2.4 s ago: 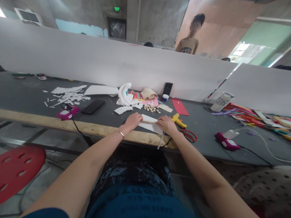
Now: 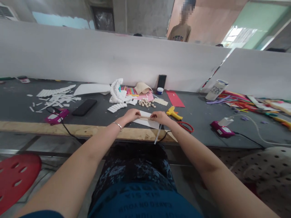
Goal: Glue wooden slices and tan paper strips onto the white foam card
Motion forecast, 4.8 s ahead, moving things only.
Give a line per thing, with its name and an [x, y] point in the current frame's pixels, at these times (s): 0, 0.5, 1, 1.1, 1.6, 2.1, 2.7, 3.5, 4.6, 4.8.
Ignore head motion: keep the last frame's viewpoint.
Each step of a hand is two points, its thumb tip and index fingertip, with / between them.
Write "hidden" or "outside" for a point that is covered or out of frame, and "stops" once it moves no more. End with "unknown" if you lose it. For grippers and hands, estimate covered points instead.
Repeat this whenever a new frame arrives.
left hand: [140, 117]/[140, 117] [138, 117]/[138, 119] [136, 118]/[137, 119] [136, 118]/[136, 119] [138, 119]/[136, 121] [138, 119]/[139, 118] [145, 118]/[142, 120] [150, 119]/[146, 122] [141, 120]/[142, 119] [140, 119]/[141, 119]
right hand: [151, 118]/[151, 118] [152, 119]/[152, 120] [152, 120]/[152, 121] [152, 120]/[151, 121] [154, 122]/[156, 124] [152, 120]/[153, 119] stops

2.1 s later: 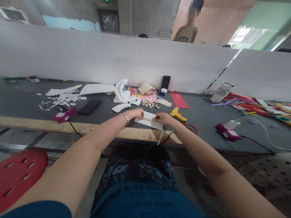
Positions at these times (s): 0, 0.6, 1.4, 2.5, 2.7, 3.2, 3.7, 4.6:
left hand: [142, 119]/[143, 118] [148, 118]/[146, 120] [154, 119]/[149, 122] [145, 120]/[145, 119] [144, 119]/[144, 119] [142, 118]/[143, 118] [142, 118]/[142, 120] [140, 119]/[140, 121]
right hand: [155, 120]/[156, 120] [156, 119]/[155, 119] [154, 119]/[154, 121] [153, 120]/[155, 121] [154, 120]/[154, 121] [154, 120]/[154, 121] [155, 121]/[154, 123] [157, 124]/[158, 126]

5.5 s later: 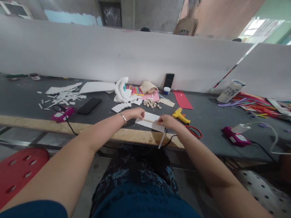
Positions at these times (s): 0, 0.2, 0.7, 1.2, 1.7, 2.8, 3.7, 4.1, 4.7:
tan paper strip: [150, 121] [150, 120] [153, 117] [153, 111] [154, 114] [158, 117] [155, 117] [156, 116] [153, 118]
left hand: [141, 120]/[143, 119] [141, 120]/[142, 120] [147, 122]/[147, 121] [155, 116]/[154, 117] [155, 124]/[155, 124] [156, 126]/[157, 122] [154, 125]/[152, 128] [155, 127]/[153, 128] [153, 119]/[152, 129]
right hand: [158, 124]/[159, 124] [159, 123]/[159, 123] [161, 116]/[163, 117] [152, 114]/[152, 117] [154, 113]/[151, 115] [157, 117]/[158, 120] [155, 120]/[151, 121] [156, 121]/[153, 121] [153, 122]/[153, 125]

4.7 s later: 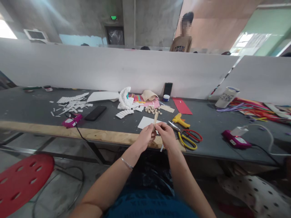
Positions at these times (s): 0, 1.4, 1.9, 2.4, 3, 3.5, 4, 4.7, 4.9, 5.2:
left hand: [155, 122]/[154, 131] [158, 122]/[161, 127] [158, 123]/[158, 124] [154, 122]/[154, 125] [155, 124]/[156, 128] [155, 125]/[156, 127] [152, 124]/[152, 126] [150, 124]/[152, 125] [150, 124]/[152, 126] [151, 121]/[151, 122]
right hand: [155, 124]/[155, 128] [162, 121]/[163, 123] [163, 120]/[160, 124] [171, 117]/[167, 119] [164, 115]/[161, 117] [169, 113]/[167, 113] [170, 111]/[168, 113] [153, 126]/[154, 123] [152, 126]/[154, 128] [153, 124]/[153, 126]

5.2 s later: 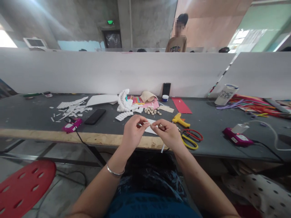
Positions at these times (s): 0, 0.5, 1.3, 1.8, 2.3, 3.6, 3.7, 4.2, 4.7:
tan paper strip: [151, 125] [150, 128] [152, 125] [150, 126] [151, 125] [155, 126] [153, 127] [157, 127] [156, 129]
left hand: [149, 123]/[149, 123] [149, 128]/[150, 129] [151, 126]/[153, 126] [150, 125]/[150, 127] [152, 125]/[151, 127] [157, 127]/[152, 130] [156, 127]/[151, 131] [156, 129]/[159, 128] [155, 129]/[157, 130]
right hand: [152, 126]/[152, 128] [152, 129]/[151, 129] [154, 126]/[155, 128] [152, 127]/[152, 127] [153, 127]/[153, 128] [155, 128]/[154, 127] [155, 128]/[154, 128] [157, 128]/[158, 131] [155, 130]/[156, 134]

